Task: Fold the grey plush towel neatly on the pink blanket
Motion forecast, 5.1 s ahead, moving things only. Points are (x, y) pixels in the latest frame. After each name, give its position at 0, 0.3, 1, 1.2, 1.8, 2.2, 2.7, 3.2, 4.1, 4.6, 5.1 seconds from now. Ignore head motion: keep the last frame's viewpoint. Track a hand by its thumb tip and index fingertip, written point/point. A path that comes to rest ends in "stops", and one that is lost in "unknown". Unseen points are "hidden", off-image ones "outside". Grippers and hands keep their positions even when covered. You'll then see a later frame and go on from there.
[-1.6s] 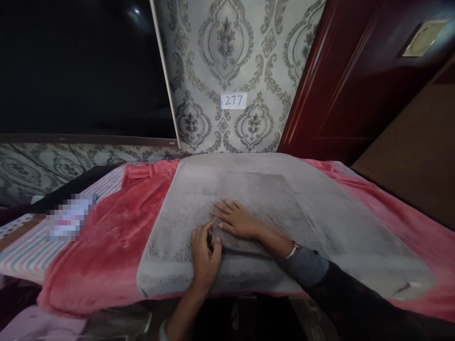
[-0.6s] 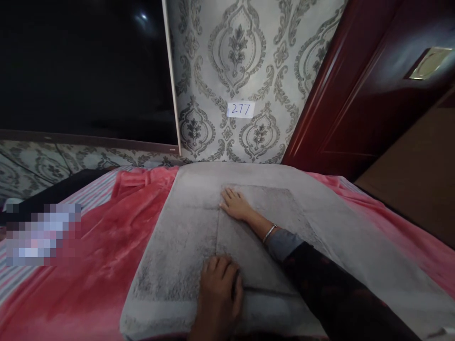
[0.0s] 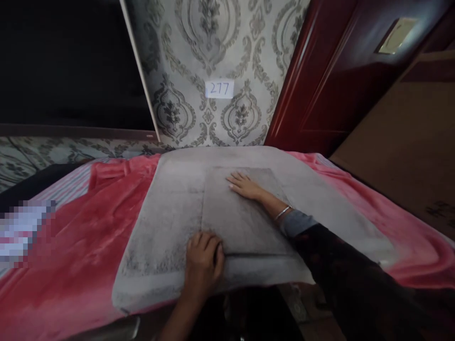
folded grey plush towel: (243, 208) (243, 208) (243, 208) (252, 204) (251, 205) (250, 205) (246, 205) (248, 205) (263, 220) (256, 214) (250, 208)
left hand: (218, 246)/(223, 244) (219, 246)/(225, 244) (221, 245)/(225, 243) (221, 244)/(225, 243) (221, 244)/(224, 242) (255, 255)/(259, 234) (255, 241)/(260, 227) (255, 239)/(261, 232) (234, 263)/(231, 240) unknown
right hand: (226, 187)/(223, 178) (228, 249)/(217, 226) (317, 231)/(310, 215) (317, 233)/(306, 223) (303, 237)/(301, 231) (290, 236)/(291, 229) (288, 237)/(287, 228) (289, 242)/(294, 238) unknown

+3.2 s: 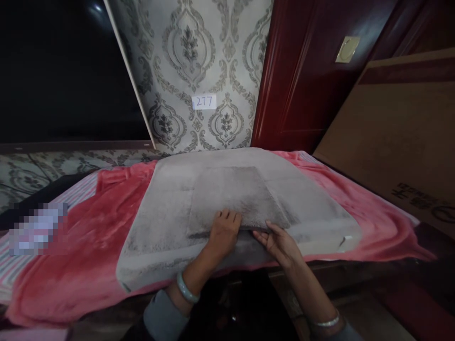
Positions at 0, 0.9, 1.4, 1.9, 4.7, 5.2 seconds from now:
folded grey plush towel: (232, 198) (244, 210) (238, 205) (233, 200) (227, 180) (225, 197)
left hand: (235, 224)/(240, 219) (217, 244)/(214, 226) unknown

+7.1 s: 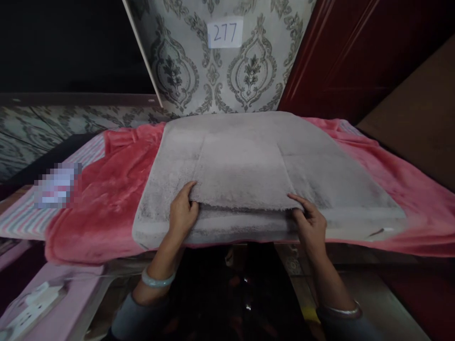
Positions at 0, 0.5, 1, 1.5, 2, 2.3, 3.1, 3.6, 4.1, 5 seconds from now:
left hand: (192, 202)/(196, 182) (193, 198)/(196, 182) (192, 202)/(198, 181) (190, 203)/(201, 183) (186, 204)/(200, 184) (181, 204)/(198, 183) (187, 203)/(199, 183) (185, 203)/(199, 185) stops

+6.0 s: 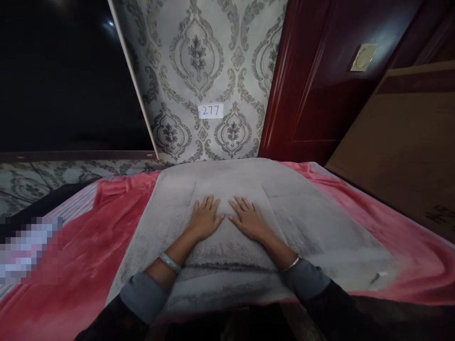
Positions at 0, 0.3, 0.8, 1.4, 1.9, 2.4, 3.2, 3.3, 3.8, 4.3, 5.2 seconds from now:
left hand: (222, 216)/(218, 201) (223, 216)/(219, 201) (206, 223)/(203, 207) (229, 273)/(234, 243) (228, 277)/(235, 245) (212, 271)/(213, 241) (214, 279)/(213, 244) (211, 274)/(212, 242) (220, 251)/(223, 230) (264, 214)/(267, 201) (250, 221)/(252, 209)
right hand: (229, 218)/(229, 203) (236, 218)/(237, 203) (263, 225)/(262, 208) (219, 213)/(212, 203) (232, 190)/(230, 183) (194, 226)/(185, 216) (199, 189)/(197, 181) (202, 193)/(199, 183) (245, 257)/(235, 232) (245, 262)/(237, 234) (247, 257)/(238, 235)

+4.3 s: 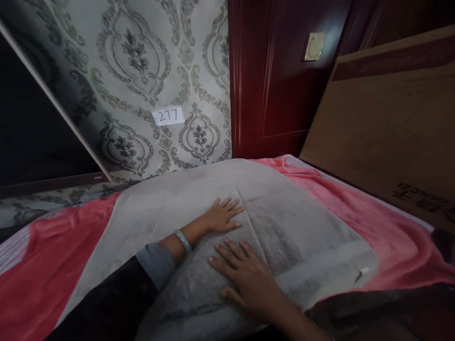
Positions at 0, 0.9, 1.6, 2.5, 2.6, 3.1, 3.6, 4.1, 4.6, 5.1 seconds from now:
left hand: (241, 227)/(244, 209) (223, 241)/(227, 223) (179, 263)/(184, 237) (148, 333)/(157, 311) (147, 335)/(155, 312) (148, 336)/(157, 311) (153, 329)/(160, 310) (147, 331)/(156, 308) (186, 320)/(196, 299) (188, 314)/(196, 299)
right hand: (218, 298)/(208, 262) (221, 290)/(210, 262) (223, 290)/(211, 263) (170, 253)/(163, 238) (174, 235)/(170, 221) (163, 233)/(160, 221) (168, 210)/(167, 202) (178, 284)/(166, 266) (194, 223)/(188, 214) (198, 201)/(195, 192)

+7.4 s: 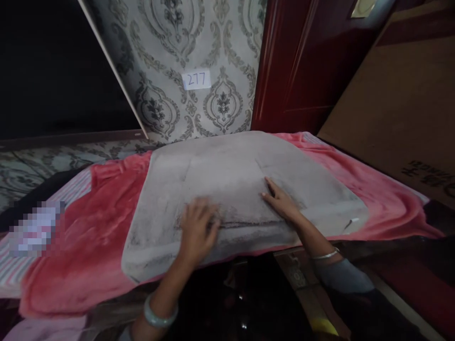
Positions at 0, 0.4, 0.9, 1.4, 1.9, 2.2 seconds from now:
left hand: (215, 221)/(218, 207) (167, 213)/(166, 207) (180, 214)/(176, 202) (186, 221)/(185, 201) (215, 231)/(218, 210) (218, 222)/(225, 210)
right hand: (261, 194)/(263, 177) (281, 198)/(276, 192) (272, 208)/(266, 203) (265, 208)/(265, 204) (259, 211)/(259, 211) (255, 213)/(256, 215)

